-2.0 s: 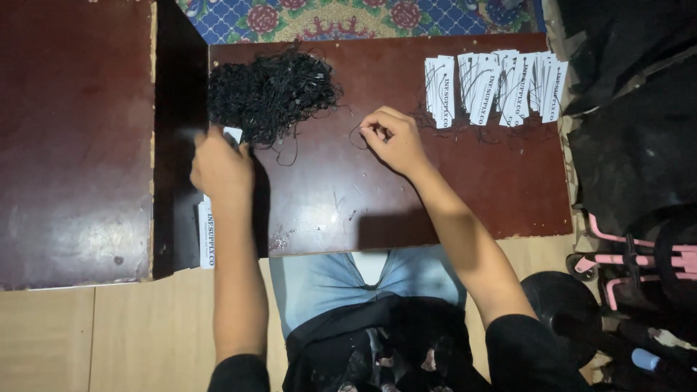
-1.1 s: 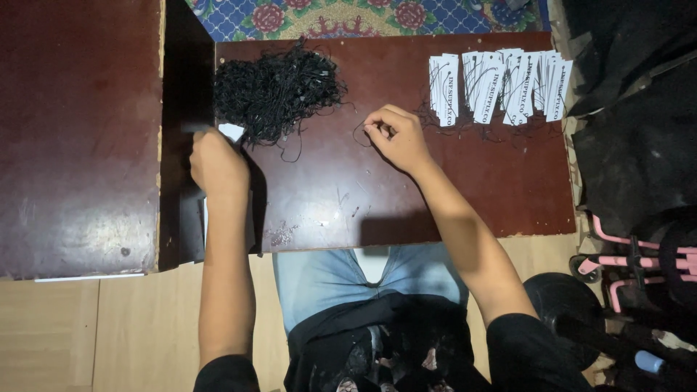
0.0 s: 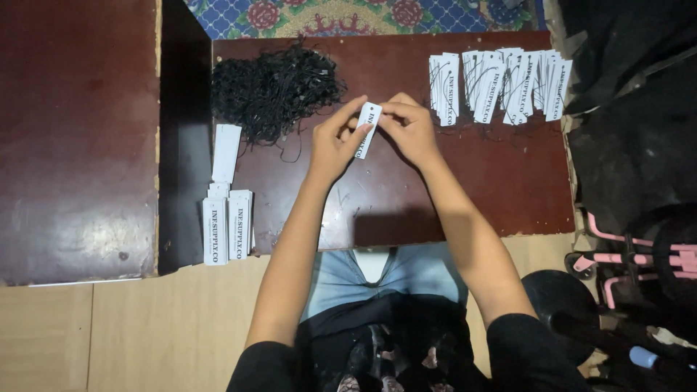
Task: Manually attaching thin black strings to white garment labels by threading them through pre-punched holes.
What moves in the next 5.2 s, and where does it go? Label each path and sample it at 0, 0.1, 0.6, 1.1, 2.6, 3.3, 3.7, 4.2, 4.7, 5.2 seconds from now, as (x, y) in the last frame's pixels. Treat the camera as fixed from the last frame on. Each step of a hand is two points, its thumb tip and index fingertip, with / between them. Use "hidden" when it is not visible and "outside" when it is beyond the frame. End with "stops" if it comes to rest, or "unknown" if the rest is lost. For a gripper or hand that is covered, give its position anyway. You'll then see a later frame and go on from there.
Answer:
white garment label: (367, 131) (368, 132) (370, 133) (369, 135) (404, 85) (381, 122) (370, 126) (359, 115) (353, 111) (370, 117)
thin black string: (382, 118) (384, 118) (385, 117) (380, 117) (383, 112) (383, 113) (376, 124) (369, 129) (366, 124) (377, 127)
left hand: (369, 127)/(364, 100) (371, 129)/(368, 102) (371, 129)/(368, 103) (371, 127)/(372, 104) (353, 119)/(341, 137) (361, 117)/(358, 116) (373, 127)/(372, 125) (362, 120)/(356, 116) (358, 117)/(353, 116) (369, 123)/(365, 120)
right hand: (377, 116)/(373, 110) (378, 115)/(374, 109) (380, 113)/(375, 111) (378, 114)/(373, 114) (436, 85)/(431, 83) (404, 100)/(400, 102) (378, 116)/(375, 114) (375, 121)/(371, 119) (374, 124)/(372, 125) (383, 114)/(379, 117)

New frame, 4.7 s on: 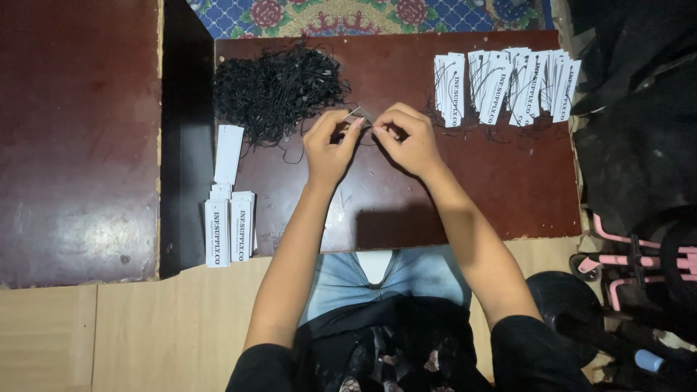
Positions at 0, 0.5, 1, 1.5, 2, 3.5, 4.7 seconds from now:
white garment label: (355, 113) (374, 119) (477, 81) (462, 94) stops
thin black string: (368, 126) (379, 129) (476, 99) (460, 104) hidden hidden hidden
thin black string: hidden hidden hidden hidden hidden (355, 114) (383, 113)
left hand: (361, 119)/(356, 118) (372, 125)/(368, 122) (368, 123)/(370, 127) (370, 124)/(371, 130) (371, 125)/(371, 129) (361, 124)/(360, 122) (344, 106)/(340, 118)
right hand: (377, 126)/(374, 128) (386, 116)/(381, 119) (482, 86)/(477, 91) (473, 102)/(467, 102) (471, 97)/(471, 98) (369, 127)/(362, 117) (434, 100)/(436, 104)

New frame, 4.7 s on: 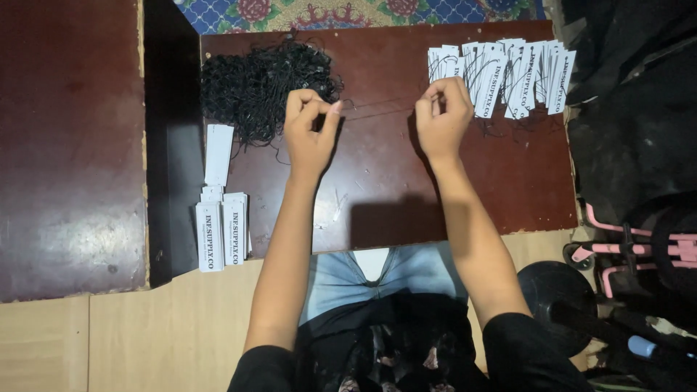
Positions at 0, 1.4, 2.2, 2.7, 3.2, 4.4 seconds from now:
white garment label: (218, 155) (218, 155) (221, 135) (329, 120) (342, 115) (361, 130)
thin black string: (377, 109) (363, 133) (363, 133) (365, 133) (372, 126) (377, 119)
left hand: (337, 103)/(333, 115) (348, 120)/(330, 147) (218, 158)/(208, 139) (323, 117)/(317, 95) (341, 115)/(323, 107) (361, 124)/(355, 120)
right hand: (428, 95)/(430, 99) (364, 127)/(358, 121) (362, 126)/(360, 118) (364, 125)/(361, 119) (371, 119)/(367, 114) (375, 112)/(372, 107)

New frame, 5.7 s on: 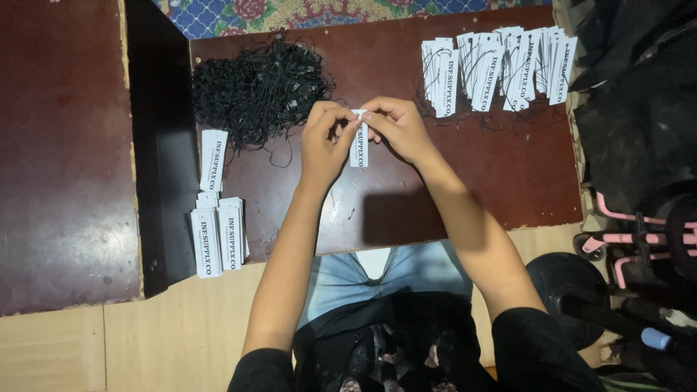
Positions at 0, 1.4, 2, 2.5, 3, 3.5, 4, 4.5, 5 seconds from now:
white garment label: (359, 138) (418, 94) (377, 109) (361, 97) (393, 83) (563, 57) (501, 69) (492, 75) (488, 73)
thin black string: (360, 117) (392, 131) (386, 132) (375, 119) (396, 120) (533, 99) (501, 90) hidden hidden
left hand: (360, 120)/(355, 118) (364, 155)/(364, 153) (369, 130)/(369, 129) (361, 119)/(359, 118) (360, 122)/(364, 127) stops
right hand: (363, 113)/(354, 113) (438, 72)/(435, 74) (387, 97)/(382, 102) (374, 105)/(370, 106) (407, 95)/(402, 98) (555, 81)/(553, 86) (516, 91)/(507, 99) (490, 76)/(500, 79) (473, 72)/(497, 70)

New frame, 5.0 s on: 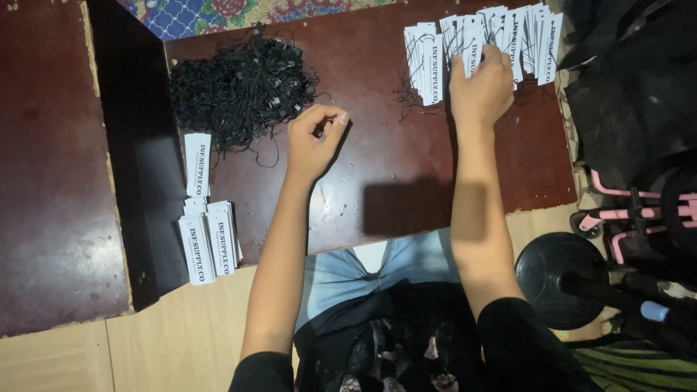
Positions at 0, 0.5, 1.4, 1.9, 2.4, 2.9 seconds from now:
left hand: (344, 116)/(346, 124) (345, 115)/(346, 123) (317, 96)/(322, 99) (320, 103)/(323, 96) (302, 103)/(303, 101) (329, 100)/(323, 103)
right hand: (458, 56)/(482, 53) (450, 53)/(478, 50) (340, 118)/(338, 97) (335, 116)/(329, 105) (334, 116)/(332, 106) (337, 106)/(335, 88)

